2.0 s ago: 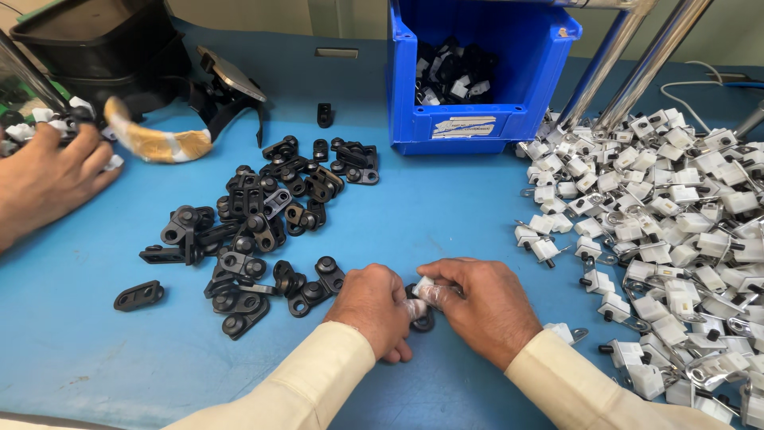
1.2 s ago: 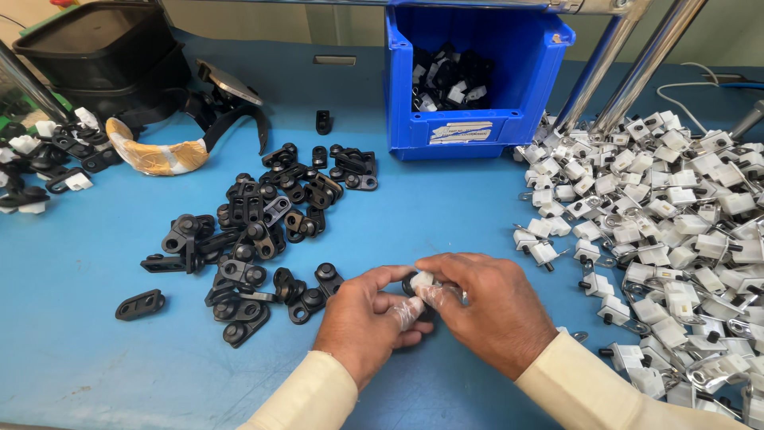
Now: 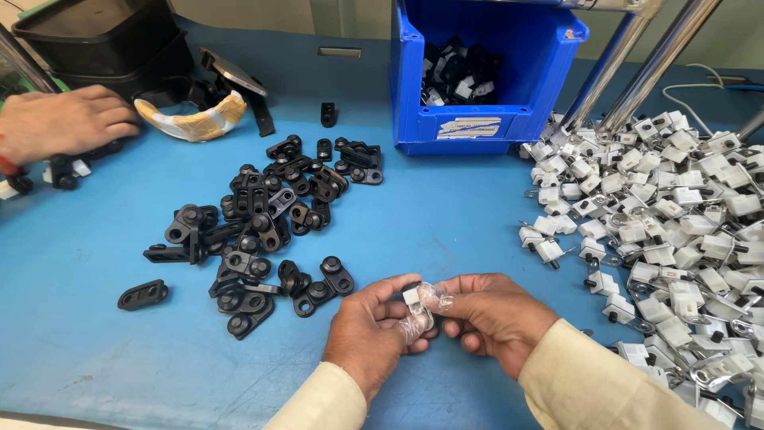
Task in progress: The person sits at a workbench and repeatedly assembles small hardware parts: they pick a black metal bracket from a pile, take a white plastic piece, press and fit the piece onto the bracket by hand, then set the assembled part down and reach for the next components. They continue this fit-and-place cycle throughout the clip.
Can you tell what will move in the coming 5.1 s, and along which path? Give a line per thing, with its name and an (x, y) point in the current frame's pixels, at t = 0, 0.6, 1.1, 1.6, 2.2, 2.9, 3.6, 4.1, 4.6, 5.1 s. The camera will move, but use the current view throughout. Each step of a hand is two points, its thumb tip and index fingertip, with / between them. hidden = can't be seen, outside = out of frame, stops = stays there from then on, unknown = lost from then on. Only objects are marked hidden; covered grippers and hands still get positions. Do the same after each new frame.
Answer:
black oval bracket: (420, 308) (423, 305) (417, 296) (415, 299) (426, 302) (436, 286) (428, 275) (434, 298) (433, 305) (434, 297)
white plastic piece with metal tab: (415, 301) (420, 303) (417, 299) (417, 302) (423, 311) (435, 288) (427, 283) (439, 304) (440, 312) (438, 303)
left hand: (424, 319)/(420, 280) (425, 314)/(416, 283) (429, 313)/(419, 283) (433, 309)/(419, 292) (427, 308)/(424, 298) (434, 286)/(439, 302) (430, 285)/(431, 294) (442, 308)/(436, 312) (450, 311)/(437, 320) (448, 302)/(436, 315)
right hand: (427, 297)/(428, 304) (442, 300)/(431, 299) (436, 309)/(429, 310) (442, 303)/(433, 314) (444, 298)/(441, 304) (452, 282)/(443, 290) (448, 282)/(435, 288) (450, 280)/(442, 295) (444, 282)/(446, 294) (456, 282)/(450, 302)

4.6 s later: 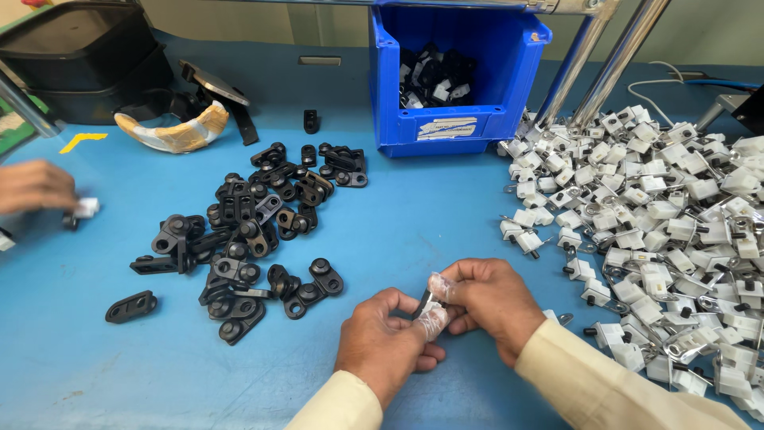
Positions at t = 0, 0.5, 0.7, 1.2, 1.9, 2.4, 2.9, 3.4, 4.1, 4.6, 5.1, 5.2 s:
black oval bracket: (424, 303) (424, 295) (423, 294) (419, 291) (417, 288) (422, 289) (434, 302) (435, 336) (444, 183) hidden hidden hidden
white plastic piece with metal tab: (431, 309) (428, 301) (428, 301) (422, 296) (415, 294) (420, 295) (440, 302) (443, 332) (437, 179) hidden hidden hidden
black oval bracket: (302, 300) (302, 300) (302, 300) (302, 300) (302, 300) (302, 300) (302, 300) (302, 300) (302, 300) (302, 300) (350, 306) (355, 306)
white plastic piece with metal tab: (550, 318) (550, 318) (550, 318) (550, 318) (550, 318) (550, 318) (550, 318) (550, 318) (550, 318) (550, 318) (555, 337) (551, 334)
left hand: (440, 308)/(428, 317) (437, 299)/(427, 313) (433, 298)/(425, 312) (426, 299)/(418, 311) (420, 292)/(417, 310) (418, 297)/(419, 307) (429, 322)/(432, 300) (430, 353)/(429, 320) (372, 282)/(369, 276) (300, 273)/(293, 255) (328, 264)/(314, 240) (339, 267)/(321, 247)
right hand: (433, 280)/(435, 292) (445, 279)/(440, 300) (438, 281)/(433, 291) (438, 285)/(430, 290) (437, 295)/(425, 291) (454, 343)/(442, 305) (460, 312)/(449, 284) (463, 331)/(449, 317) (487, 201)/(478, 164) (586, 268)/(571, 252) (551, 348)/(567, 332) (544, 345)/(558, 325)

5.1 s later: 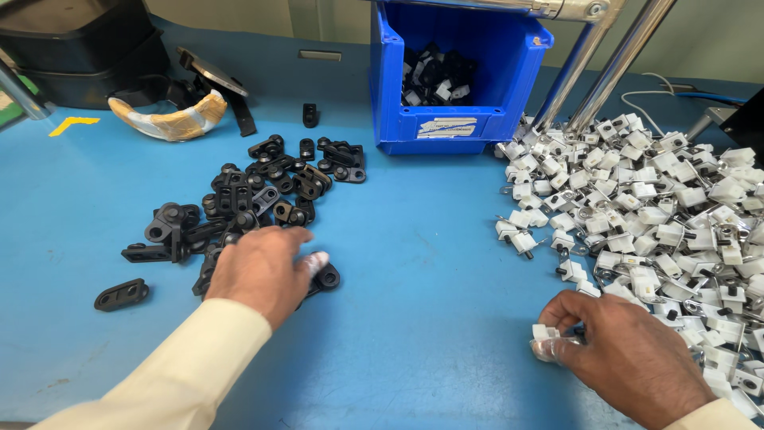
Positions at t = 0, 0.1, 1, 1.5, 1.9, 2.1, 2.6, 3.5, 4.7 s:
black oval bracket: (344, 301) (350, 301) (421, 312) (423, 309) (416, 314) (416, 313) (417, 311) (389, 286) (402, 313)
white plastic piece with metal tab: (546, 336) (542, 333) (485, 297) (463, 290) (433, 304) (435, 312) (434, 308) (456, 299) (412, 296)
black oval bracket: (326, 276) (324, 272) (428, 293) (466, 270) stops
left hand: (323, 258)/(308, 234) (333, 262)/(315, 242) (414, 292)/(402, 260) (402, 312)/(398, 293) (395, 301)/(398, 294) (390, 301)/(396, 294) (394, 299)/(407, 285) (373, 274)/(371, 270) (380, 312)/(374, 315)
right hand: (540, 349)/(555, 333) (533, 345)/(546, 326) (479, 308)/(491, 283) (462, 305)/(460, 280) (441, 312)/(436, 295) (459, 327)/(441, 306) (442, 319)/(432, 305) (460, 309)/(458, 284) (416, 310)/(418, 282)

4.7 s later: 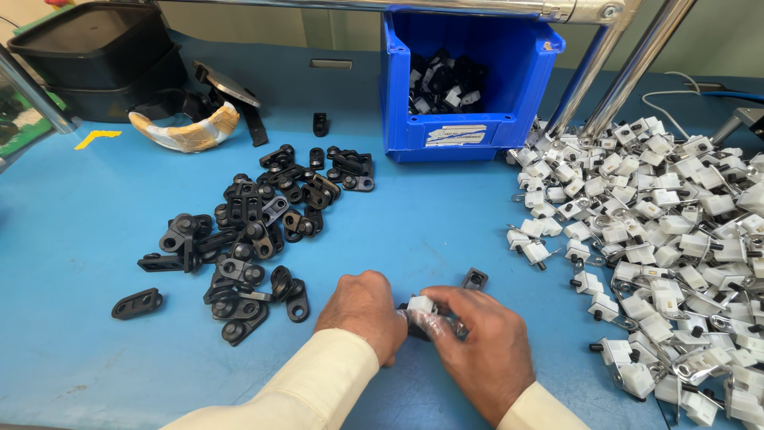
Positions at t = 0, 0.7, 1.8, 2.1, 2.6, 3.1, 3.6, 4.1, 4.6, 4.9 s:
black oval bracket: (412, 322) (406, 316) (414, 322) (413, 317) (409, 297) (404, 302) (411, 313) (414, 317) (408, 304) (408, 310)
white plastic piece with metal tab: (420, 307) (414, 315) (416, 301) (419, 298) (419, 292) (405, 302) (410, 314) (413, 317) (404, 308) (406, 307)
left hand: (390, 320)/(384, 324) (397, 301)/(397, 318) (395, 307)/(399, 324) (394, 309)/(402, 318) (413, 313)/(407, 287) (412, 317)/(403, 286) (415, 333)/(411, 298) (419, 333)/(410, 300) (418, 321)/(404, 294) (413, 319)/(401, 294)
right hand: (426, 319)/(428, 290) (430, 324)/(417, 300) (415, 304)/(413, 282) (426, 304)/(415, 274) (423, 296)/(419, 276) (427, 276)/(424, 297) (421, 305)/(421, 314) (425, 304)/(426, 320) (432, 316)/(428, 319) (430, 303)/(421, 311)

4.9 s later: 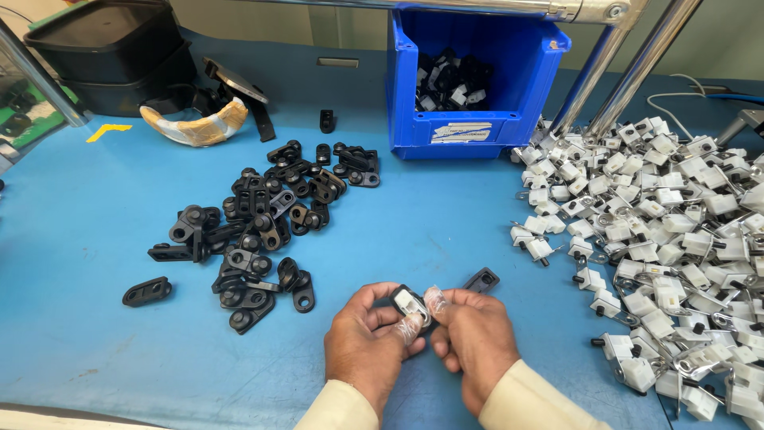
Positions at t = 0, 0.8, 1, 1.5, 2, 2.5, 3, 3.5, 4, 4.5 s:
black oval bracket: (411, 306) (399, 301) (402, 303) (414, 287) (418, 286) (421, 301) (414, 298) (409, 301) (425, 299) (430, 341)
white plastic piece with metal tab: (408, 303) (399, 302) (395, 298) (410, 291) (415, 290) (424, 306) (415, 303) (407, 299) (423, 302) (426, 332)
left hand: (416, 315)/(404, 290) (410, 311)/(392, 298) (411, 306)/(395, 298) (396, 296)/(407, 296) (411, 292)/(413, 300) (427, 309)/(419, 316) (414, 303)/(411, 314) (405, 298)/(406, 311) (420, 303)/(421, 308) (420, 352)/(420, 340)
right hand: (433, 300)/(424, 307) (426, 305)/(420, 311) (423, 298)/(418, 312) (443, 267)/(430, 281) (442, 284)/(424, 291) (433, 279)/(429, 294) (422, 293)/(421, 303) (431, 324)/(416, 299) (452, 320)/(445, 272) (449, 335)/(436, 323)

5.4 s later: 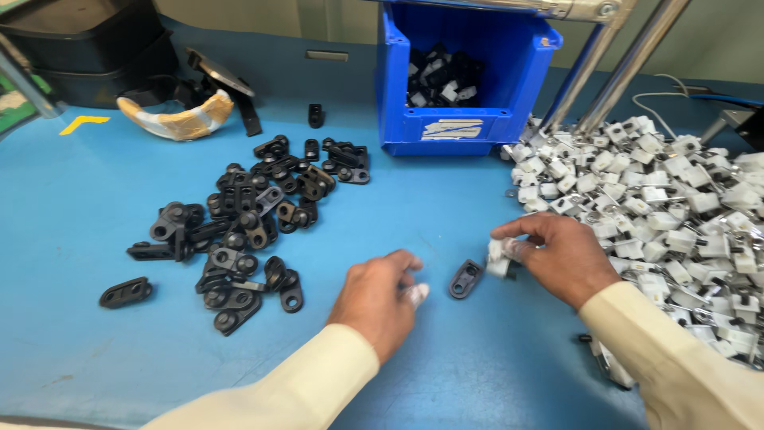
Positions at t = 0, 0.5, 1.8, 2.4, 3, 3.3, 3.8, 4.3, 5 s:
black oval bracket: (466, 279) (449, 288) (430, 316) (448, 313) (439, 310) (439, 309) (437, 305) (446, 314) (443, 313)
white plastic piece with metal tab: (511, 251) (496, 279) (487, 310) (468, 291) (446, 302) (444, 308) (442, 297) (441, 292) (443, 288)
white plastic piece with metal tab: (497, 256) (483, 263) stops
left hand: (419, 292)/(416, 270) (448, 298)/(436, 274) (424, 307)/(413, 300) (432, 301)/(420, 302) (416, 305)/(419, 317) (422, 293)/(421, 303) (448, 315)/(420, 328) (443, 310)/(420, 323) (442, 305)/(420, 321)
right hand: (506, 248)/(497, 234) (489, 289)/(502, 268) (484, 321)/(492, 296) (467, 303)/(468, 285) (448, 315)/(449, 289) (450, 319)/(441, 295) (452, 305)/(438, 276) (444, 296)/(434, 280) (447, 295)/(430, 276)

